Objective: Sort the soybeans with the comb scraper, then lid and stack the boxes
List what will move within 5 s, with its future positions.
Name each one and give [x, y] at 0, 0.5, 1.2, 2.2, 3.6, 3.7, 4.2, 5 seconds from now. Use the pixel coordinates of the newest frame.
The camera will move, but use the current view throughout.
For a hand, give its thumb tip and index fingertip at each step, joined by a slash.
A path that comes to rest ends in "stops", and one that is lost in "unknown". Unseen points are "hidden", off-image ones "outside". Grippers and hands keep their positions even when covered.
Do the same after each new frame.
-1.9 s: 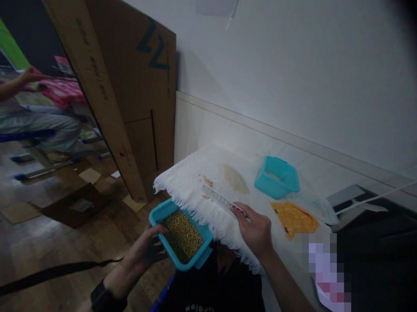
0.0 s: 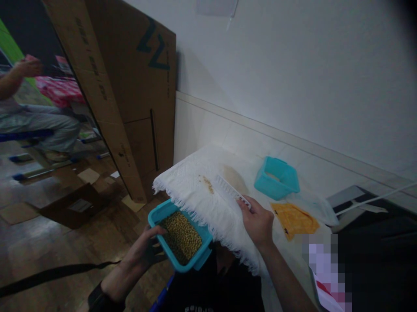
teal box of soybeans: [180, 236] [180, 236] [181, 235] [181, 235] [180, 235] [180, 234] [177, 232] [175, 229]
white comb scraper: [230, 195] [226, 199] [222, 205] [224, 209] [215, 196] [214, 194] [208, 193] [197, 200]
loose soybeans: [208, 185] [205, 187] [205, 182] [204, 186] [199, 189] [199, 189] [194, 192] [205, 180]
right hand: [240, 197]/[238, 197] [237, 203]/[235, 203] [236, 208]/[234, 208] [239, 214]/[234, 214] [227, 205]/[225, 204] [226, 200]/[224, 199] [217, 197]/[215, 197] [208, 207]/[202, 206]

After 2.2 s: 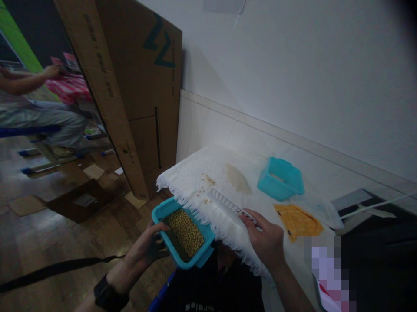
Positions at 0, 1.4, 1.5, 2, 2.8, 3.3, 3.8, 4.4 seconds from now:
teal box of soybeans: [184, 232] [183, 232] [183, 231] [180, 229] stops
white comb scraper: [227, 208] [219, 195] [218, 193] [211, 191] [201, 198] [218, 196] [233, 188] [228, 173]
loose soybeans: [208, 185] [203, 187] [202, 187] [198, 190] [208, 179] stops
left hand: [171, 228]/[163, 225] [169, 227]/[162, 223] [169, 227]/[162, 222] [167, 224]/[160, 222] stops
right hand: [242, 213]/[238, 213] [231, 204]/[228, 203] [229, 199]/[227, 198] [220, 196]/[218, 195] [211, 206]/[206, 204] [227, 194]/[227, 196] [242, 183]/[245, 187] [233, 177]/[232, 176]

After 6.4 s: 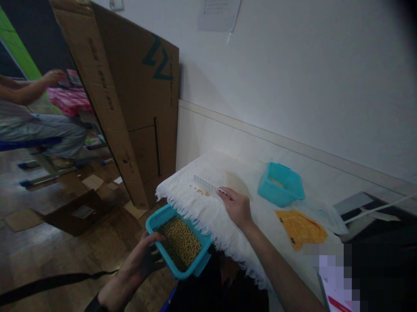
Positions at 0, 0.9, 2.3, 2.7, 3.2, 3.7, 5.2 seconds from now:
teal box of soybeans: [179, 242] [180, 242] [181, 242] [181, 242] [182, 242] hidden [171, 233]
white comb scraper: [208, 187] [198, 191] [210, 200] [223, 210] [219, 211] [215, 213] [203, 197]
loose soybeans: [201, 192] [200, 197] [197, 201] [198, 201] [196, 203] [194, 206] hidden
right hand: [220, 191]/[216, 190] [211, 195]/[205, 193] [224, 204]/[218, 204] [237, 214]/[233, 214] [235, 216]/[230, 216] [229, 217]/[224, 218] [211, 197]/[209, 197]

